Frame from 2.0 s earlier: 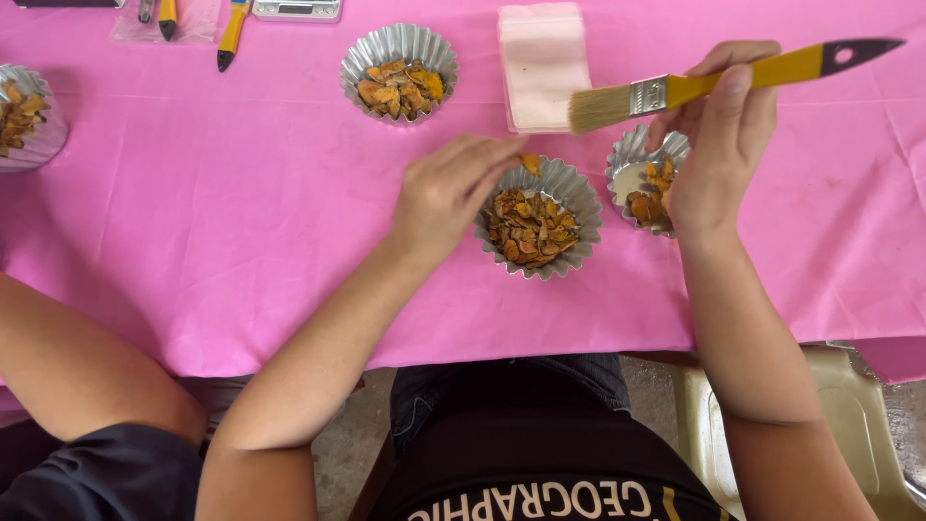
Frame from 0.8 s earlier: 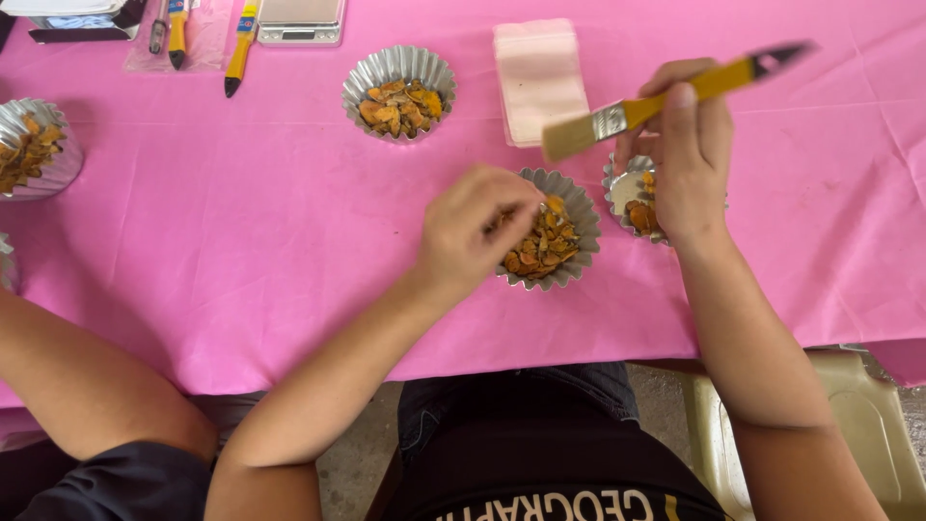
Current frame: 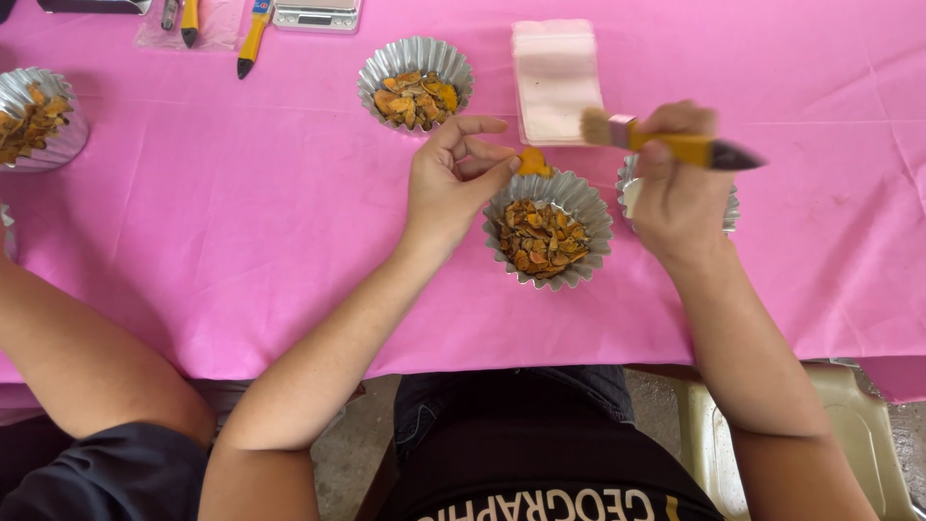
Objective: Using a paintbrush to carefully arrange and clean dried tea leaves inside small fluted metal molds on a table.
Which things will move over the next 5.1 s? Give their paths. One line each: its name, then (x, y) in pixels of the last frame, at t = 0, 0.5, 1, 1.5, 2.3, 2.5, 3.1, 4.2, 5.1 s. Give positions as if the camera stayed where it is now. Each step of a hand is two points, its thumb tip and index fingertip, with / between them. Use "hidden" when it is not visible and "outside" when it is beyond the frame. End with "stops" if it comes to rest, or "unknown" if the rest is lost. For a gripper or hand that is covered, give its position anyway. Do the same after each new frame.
yellow-handled paintbrush: (666, 143) (733, 114) (739, 188) (697, 146) (753, 158) (658, 232) (647, 215) (608, 185) (621, 215)
broad orange dried slice: (532, 164) (542, 223) (548, 214) (542, 213) (540, 195) (530, 180) (529, 183) (526, 195) (526, 197)
left hand: (517, 165)/(505, 130) (548, 202)/(550, 212) (545, 190)/(530, 207) (540, 185)/(505, 219) (535, 197)/(533, 186) (537, 188)/(535, 181) (525, 186)/(528, 182) stops
right hand: (654, 146)/(645, 125) (768, 101)/(726, 102) (753, 178)/(708, 165) (704, 144)/(673, 143) (769, 166)/(749, 139) (661, 255)/(640, 215) (638, 237)/(618, 197) (611, 208)/(594, 179) (615, 222)/(602, 189)

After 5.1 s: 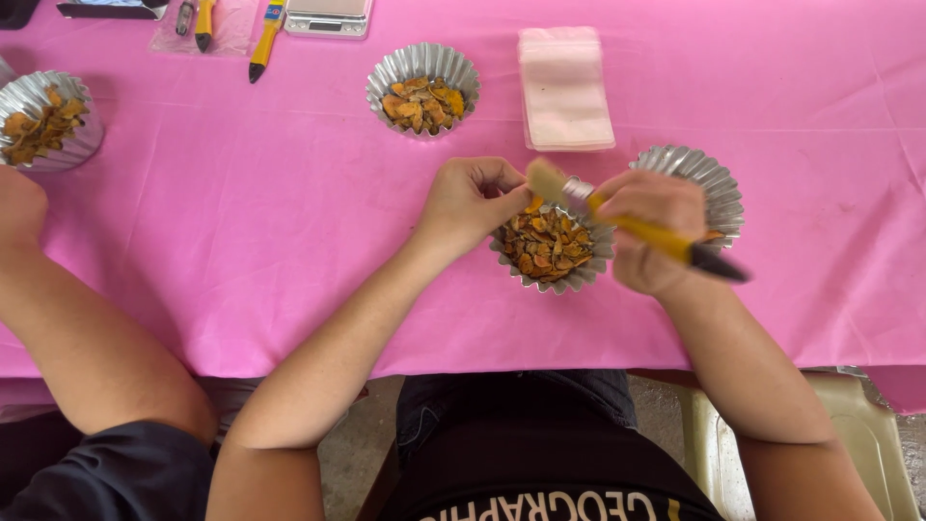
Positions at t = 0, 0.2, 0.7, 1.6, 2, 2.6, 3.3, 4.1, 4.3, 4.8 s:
yellow-handled paintbrush: (629, 220) (641, 179) (706, 149) (836, 92) (893, 69) (853, 106) (644, 205) (647, 215) (659, 181) (634, 176)
broad orange dried slice: (534, 201) (539, 189) (560, 197) (602, 218) (654, 226) stops
small orange dried slice: hidden hidden hidden hidden hidden hidden (533, 189) (533, 163) stops
left hand: (530, 195)/(535, 192) (529, 189)/(532, 191) (568, 202)/(555, 203) (594, 220)/(590, 210) (686, 196)/(695, 200) (530, 223)/(549, 210) (537, 186)/(536, 194) (531, 160)/(536, 168) stops
right hand: (623, 227)/(611, 194) (633, 194)/(625, 164) (748, 126)/(705, 136) (861, 92)/(818, 83) outside/(897, 118) (874, 148)/(876, 98) (646, 221)/(618, 192) (657, 229)/(638, 190) (650, 205)/(637, 172) (631, 196)/(617, 171)

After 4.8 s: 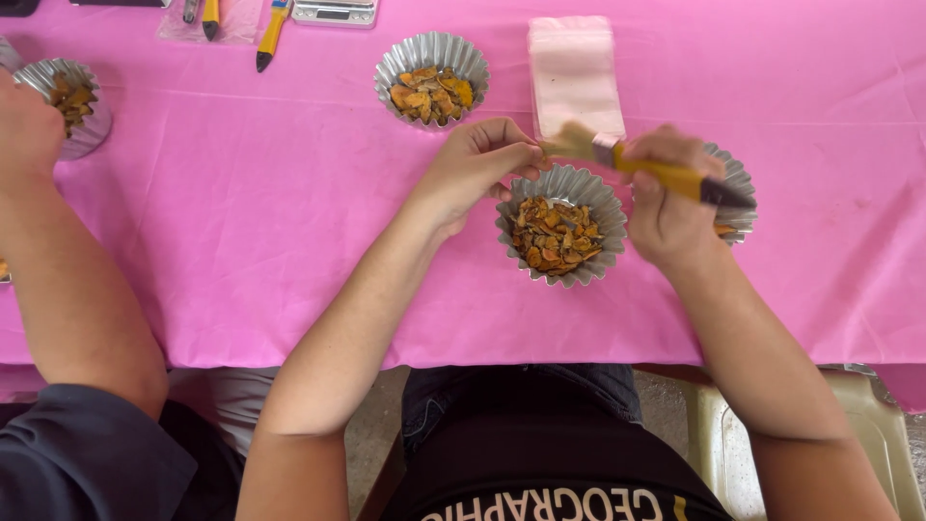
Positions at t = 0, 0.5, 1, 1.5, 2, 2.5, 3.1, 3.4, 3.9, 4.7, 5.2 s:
yellow-handled paintbrush: (647, 166) (692, 158) (711, 188) (717, 168) (659, 187) (667, 213) (678, 211) (676, 216) (669, 169) (663, 214) (703, 129)
small orange dried slice: (547, 149) (543, 158) (552, 161) (550, 166) hidden hidden (554, 186) (551, 184) (548, 179) (553, 189) (566, 190)
left hand: (536, 150)/(538, 157) (535, 158)/(525, 167) (554, 170)/(560, 152) (552, 173)/(552, 162) (540, 177)/(547, 172) (544, 189)/(551, 184) (545, 188)/(552, 190) (537, 188)/(542, 186) (539, 187)/(543, 183) (543, 194)/(548, 188) (555, 199)/(564, 194)
right hand: (644, 186)/(629, 161) (693, 161)/(679, 141) (718, 198)/(705, 169) (727, 181)/(707, 155) (663, 203)/(641, 183) (674, 217)/(645, 189) (675, 193)/(663, 184) (675, 215)/(648, 187) (661, 188)/(636, 165) (668, 218)/(640, 188) (691, 127)/(677, 121)

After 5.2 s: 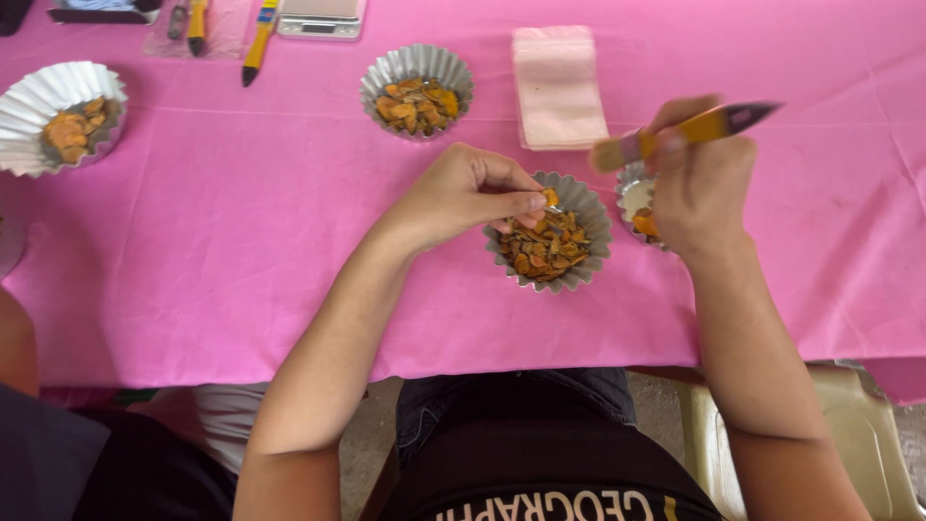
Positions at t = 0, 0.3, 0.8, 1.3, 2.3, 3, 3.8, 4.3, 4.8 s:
yellow-handled paintbrush: (680, 135) (925, 92) outside (826, 116) (690, 202) (699, 198) (627, 188) (643, 246) (644, 174)
fluted metal mold of dried slices: (547, 232) (547, 232) (547, 232) (547, 232) (526, 253) stops
small orange dried slice: (550, 197) (626, 201) hidden hidden hidden hidden hidden hidden hidden
thin oval orange dried slice: hidden hidden hidden hidden (541, 248) (525, 205) (531, 178) (524, 185) (528, 170)
left hand: (539, 206)/(548, 200) (622, 206)/(607, 215) (586, 164)/(620, 173) (541, 219)/(538, 228) (534, 251)/(532, 245) (523, 200)/(534, 190) (521, 184)/(520, 173) (519, 184)/(519, 177) (513, 180)/(512, 172)
right hand: (668, 134)/(656, 127) outside/(921, 87) outside (886, 124)/(830, 108) (687, 212)/(669, 184) (702, 212)/(677, 183) (623, 215)/(610, 189) (636, 254)/(618, 224) (629, 199)/(609, 173)

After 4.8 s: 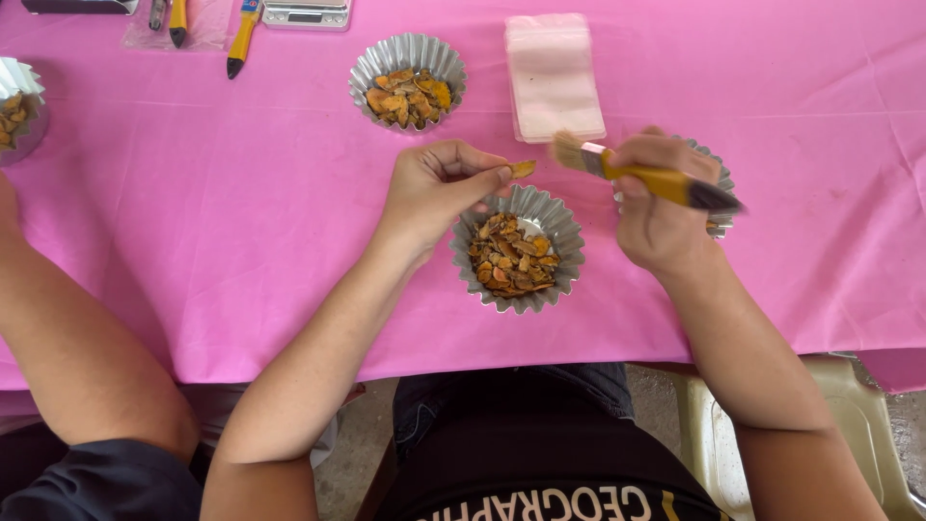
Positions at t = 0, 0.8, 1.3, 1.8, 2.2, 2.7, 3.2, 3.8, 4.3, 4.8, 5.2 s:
yellow-handled paintbrush: (641, 174) (726, 121) (685, 146) (664, 153) (663, 148) (695, 144) (686, 146) (694, 143) (674, 160) (683, 160) (666, 166)
thin oval orange dried slice: (522, 169) (523, 154) (546, 203) (543, 198) (549, 210) stops
left hand: (508, 180)/(507, 171) (510, 178)/(511, 151) (538, 200)/(525, 205) (538, 201)/(526, 209) (541, 209)/(530, 213) stops
right hand: (625, 199)/(605, 172) (725, 120)/(693, 106) (687, 143)/(651, 147) (682, 143)/(645, 149) (685, 128)/(639, 149) (712, 135)/(652, 143) (689, 138)/(639, 156) (713, 126)/(653, 149) (699, 143)/(645, 162) (719, 155)/(658, 162) (702, 144)/(645, 161)

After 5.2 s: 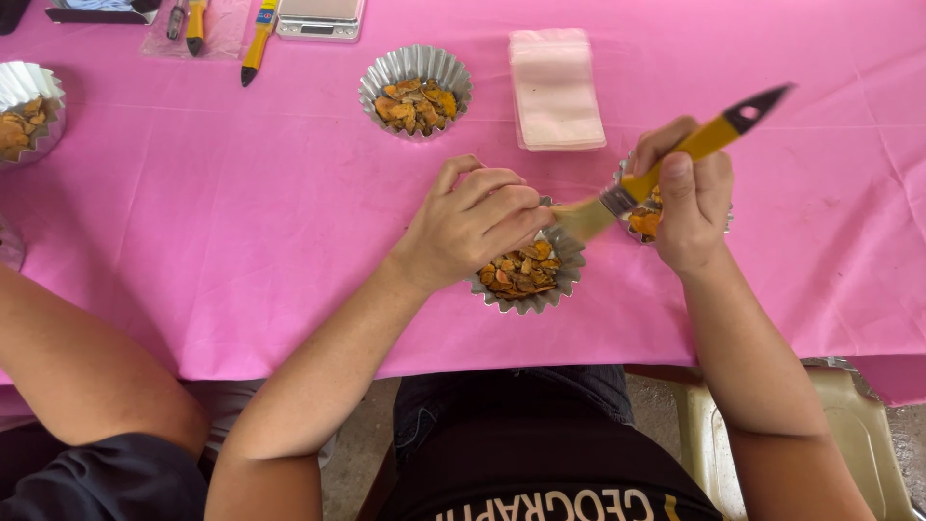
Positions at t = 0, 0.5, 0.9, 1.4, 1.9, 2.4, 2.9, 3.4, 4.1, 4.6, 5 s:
yellow-handled paintbrush: (667, 168) (710, 166) (657, 213) (618, 190) (706, 142) (665, 150) (680, 153) (654, 226) (686, 161) (695, 159) (609, 215)
thin oval orange dried slice: (558, 211) (537, 184) (521, 188) (528, 196) (542, 192) (549, 194) (555, 196) (525, 173) (520, 191) (508, 175) (510, 174)
left hand: (548, 205)/(540, 213) (519, 185)/(520, 178) (512, 192)/(512, 180) (515, 198)/(517, 189) (530, 203)/(535, 178) (534, 204)/(543, 230) (539, 211)/(532, 188) (509, 174)/(483, 132) (508, 197)/(517, 136) (509, 178)/(517, 167) (505, 170)/(493, 131)
right hand: (701, 147)/(647, 164) (738, 164)/(676, 158) (643, 230)/(620, 200) (611, 217)/(601, 189) (722, 136)/(683, 133) (686, 126)/(647, 143) (669, 168)/(646, 141) (652, 235)/(632, 200) (689, 173)/(661, 145) (704, 166)/(687, 142) (611, 237)/(597, 204)

